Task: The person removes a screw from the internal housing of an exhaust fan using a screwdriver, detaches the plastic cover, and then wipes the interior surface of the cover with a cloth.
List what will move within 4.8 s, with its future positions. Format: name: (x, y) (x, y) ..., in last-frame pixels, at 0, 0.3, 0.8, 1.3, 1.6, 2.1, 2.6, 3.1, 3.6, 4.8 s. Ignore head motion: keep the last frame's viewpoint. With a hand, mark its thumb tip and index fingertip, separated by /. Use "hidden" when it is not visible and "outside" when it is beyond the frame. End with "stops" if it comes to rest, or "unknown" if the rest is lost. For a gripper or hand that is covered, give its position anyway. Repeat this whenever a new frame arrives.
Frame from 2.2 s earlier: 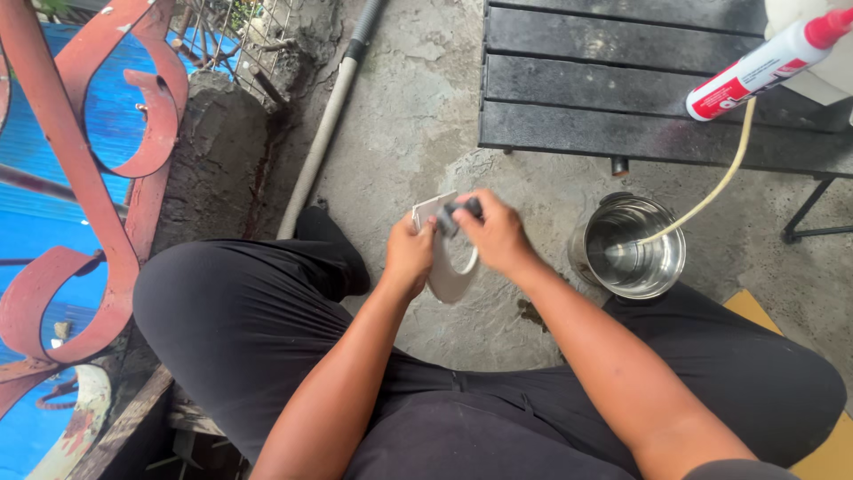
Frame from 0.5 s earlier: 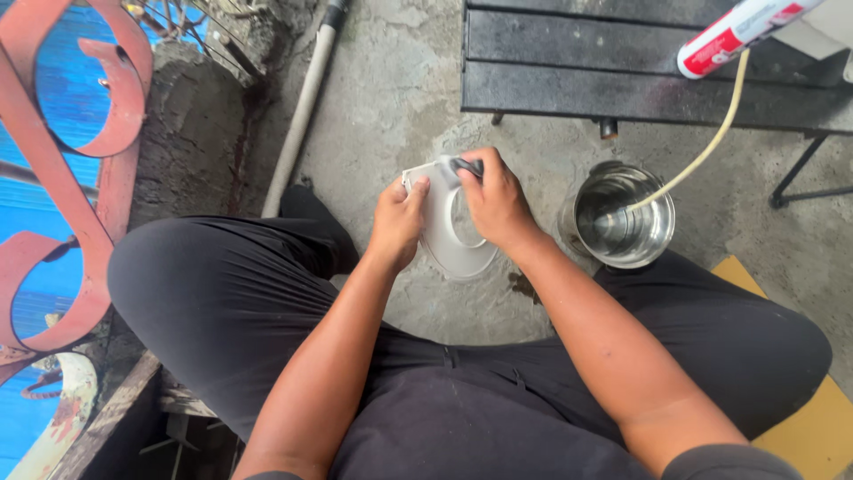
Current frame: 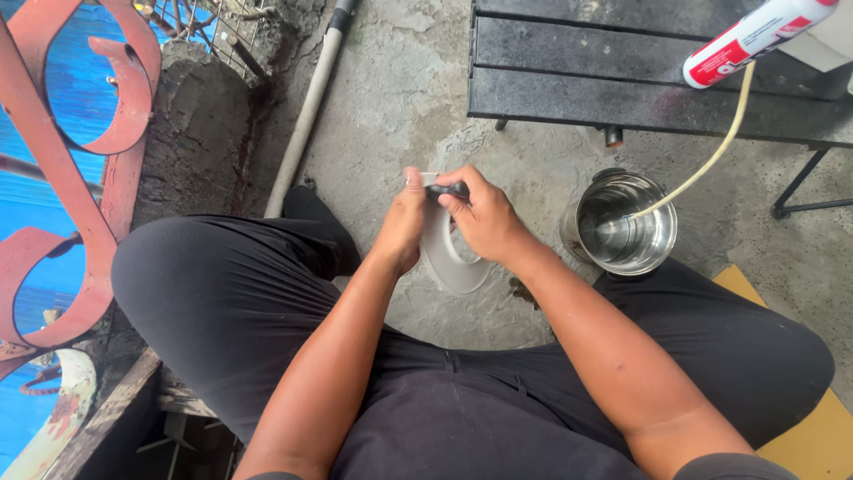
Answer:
white plastic fan cover with round hole: (453, 240) (446, 247) (437, 197) (424, 189) (457, 232) (451, 235) (446, 214) (448, 222) (444, 245) (451, 238)
small black-handled brush: (446, 191) (439, 195) (424, 240) (482, 202) (486, 179) (455, 192) (442, 217) (467, 183) (450, 189) (465, 187)
left hand: (418, 169)/(452, 187) (401, 170)/(462, 190) (392, 166)/(407, 154) (368, 154)/(397, 152) (424, 180)/(444, 183) (432, 179)/(451, 200) (415, 169)/(443, 187) (419, 174)/(445, 178) (399, 174)/(442, 173) (427, 167)/(450, 164)
right hand: (444, 197)/(446, 184) (436, 196)/(440, 178) (426, 245)/(422, 228) (480, 210)/(486, 201) (485, 182)/(495, 173) (464, 193)/(474, 183) (440, 225)/(451, 213) (456, 195)/(465, 187) (440, 207)/(442, 193) (461, 195)/(470, 184)

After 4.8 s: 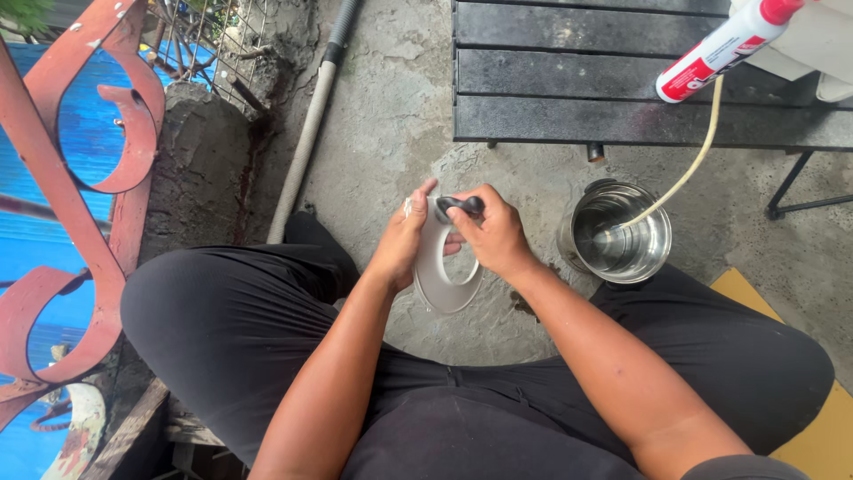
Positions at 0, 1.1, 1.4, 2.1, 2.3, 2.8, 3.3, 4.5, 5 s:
white plastic fan cover with round hole: (446, 256) (449, 256) (451, 250) (468, 213) (468, 216) (434, 199) (462, 244) (459, 253) (431, 206)
small black-handled brush: (458, 207) (483, 207) (473, 209) (537, 190) (541, 190) (443, 218) (471, 180) (438, 190) (436, 236)
left hand: (420, 190)/(443, 185) (451, 218)/(458, 204) (421, 201)/(441, 197) (463, 227)/(437, 187) (493, 289)/(469, 216) (409, 192)/(430, 193) (423, 204)/(455, 223) (409, 208)/(436, 229) (376, 195)/(415, 204)
right hand: (455, 214)/(463, 204) (470, 208)/(485, 204) (459, 215)/(468, 206) (524, 183)/(524, 187) (528, 182)/(523, 189) (443, 219)/(448, 208) (455, 195)/(457, 184) (430, 194)/(439, 184) (438, 242)/(436, 227)

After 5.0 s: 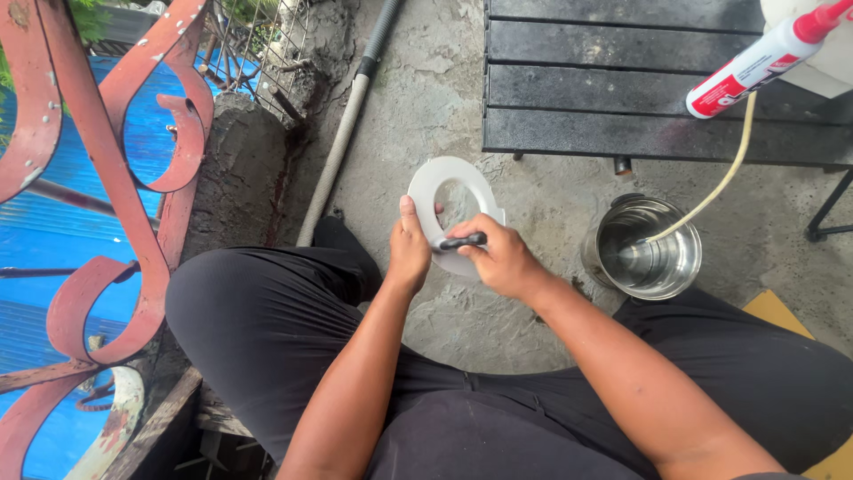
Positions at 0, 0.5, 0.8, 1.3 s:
white plastic fan cover with round hole: (454, 213) (464, 212) (486, 233) (458, 195)
small black-handled brush: (458, 243) (457, 231) (524, 184) hidden
left hand: (402, 201)/(439, 211) (409, 198)/(446, 212) (461, 221)/(469, 226) (430, 211)/(428, 203)
right hand: (460, 248)/(459, 233) (455, 241)/(456, 230) (524, 188)/(528, 177) (498, 216)/(500, 206)

